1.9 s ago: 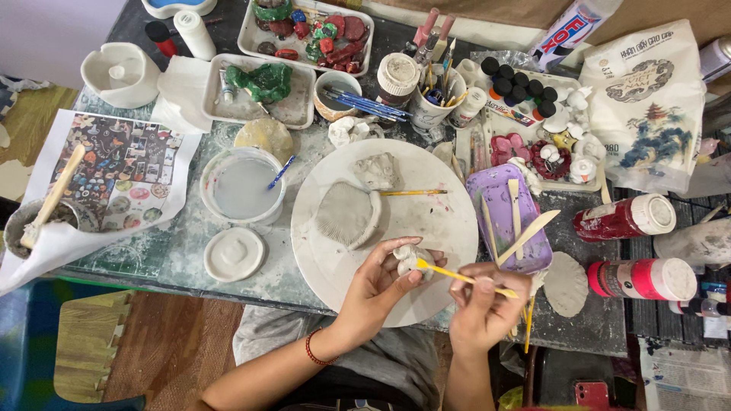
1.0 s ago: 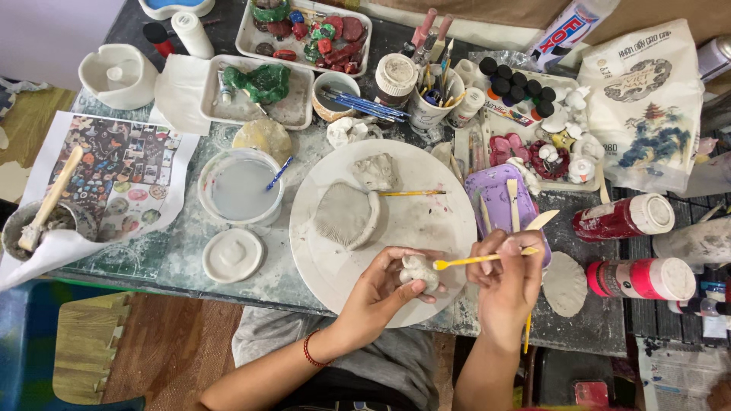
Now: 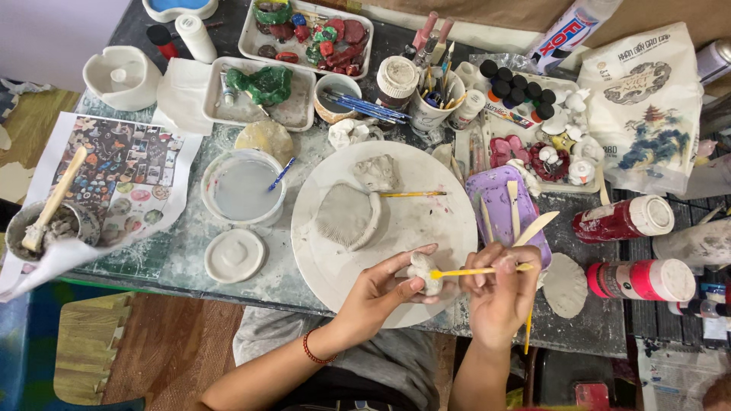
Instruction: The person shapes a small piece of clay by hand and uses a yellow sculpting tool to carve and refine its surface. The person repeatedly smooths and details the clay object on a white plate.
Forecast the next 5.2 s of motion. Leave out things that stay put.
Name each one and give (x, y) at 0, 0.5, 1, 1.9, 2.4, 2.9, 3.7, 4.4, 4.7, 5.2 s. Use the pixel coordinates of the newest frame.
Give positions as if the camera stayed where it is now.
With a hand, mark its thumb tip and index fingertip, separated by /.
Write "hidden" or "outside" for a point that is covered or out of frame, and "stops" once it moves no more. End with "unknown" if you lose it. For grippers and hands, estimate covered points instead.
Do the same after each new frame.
yellow sculpting tool: (481, 271) (469, 297) (469, 303) (482, 299) (479, 287) (499, 292) (478, 289) (478, 309) (479, 315) (490, 329)
left hand: (421, 281)/(434, 248) (415, 276)/(416, 254) (417, 278)/(417, 255) (420, 283)/(418, 254) (424, 292)/(421, 262) (425, 296)/(423, 269) (426, 297)/(424, 269) (417, 283)/(425, 256) stops
right hand: (508, 260)/(507, 264) (492, 305)/(501, 304) (491, 312)/(498, 308) (507, 297)/(512, 301) (506, 280)/(509, 288) (523, 285)/(522, 295) (508, 283)/(512, 290) (508, 322)/(519, 320) (508, 332)/(520, 329) (512, 350)/(521, 345)

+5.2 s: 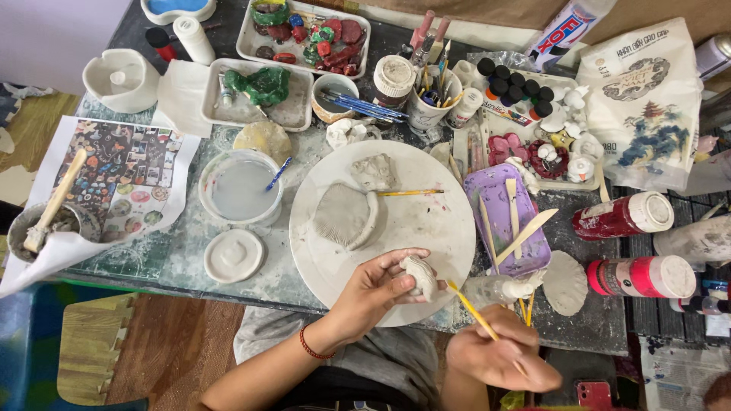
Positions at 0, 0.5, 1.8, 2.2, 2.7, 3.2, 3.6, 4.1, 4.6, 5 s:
small gray clay figure: (419, 276) (420, 280) (420, 285) (420, 286) (418, 289) (422, 292) (424, 293) (429, 299) (434, 310) (433, 313)
yellow sculpting tool: (487, 326) (483, 340) (485, 297) (492, 305) (493, 299) (508, 304) (506, 305) (502, 296) (499, 291) (490, 293)
left hand: (411, 280)/(426, 256) (410, 285)/(427, 260) (427, 300)/(416, 277) (426, 300)/(413, 278) (424, 299)/(413, 280) (426, 304)/(414, 285) (427, 305)/(415, 287) (429, 315)/(420, 310) (432, 324)/(427, 320) (432, 325)/(427, 322)
right hand: (509, 347)/(518, 342) (514, 355)/(521, 354) (514, 295)/(511, 292) (523, 303)/(522, 300) (524, 298)/(522, 297) (538, 305)/(535, 300) (535, 304)/(534, 300) (537, 283)/(530, 286) (526, 270)/(518, 275) (519, 270)/(513, 275)

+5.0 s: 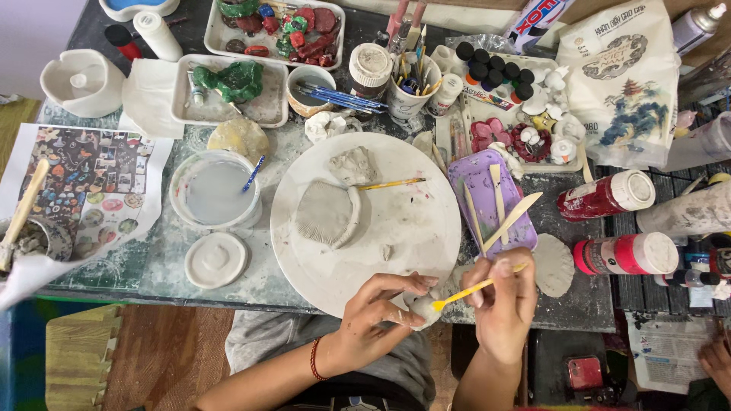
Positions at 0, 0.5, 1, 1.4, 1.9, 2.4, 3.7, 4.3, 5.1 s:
small gray clay figure: (423, 311) (424, 309) (422, 309) (419, 307) (419, 310) (420, 312) (419, 319) (420, 316) (396, 268)
yellow sculpting tool: (480, 287) (487, 281) (477, 290) (490, 313) (472, 329) (479, 332) (485, 312) (486, 310) (457, 297)
left hand: (422, 323)/(417, 320) (423, 322)/(412, 321) (421, 322)/(411, 321) (420, 322)/(407, 317) (420, 324)/(406, 321) (422, 324)/(406, 319) (416, 333)/(403, 312) (415, 334)/(405, 309) (368, 246)/(420, 241)
right hand: (508, 262)/(502, 268) (513, 259)/(506, 268) (507, 268)/(503, 275) (521, 314)/(517, 306) (496, 339)/(504, 333) (505, 338)/(513, 336) (502, 304)/(512, 306) (501, 304)/(504, 305) (460, 304)/(478, 306)

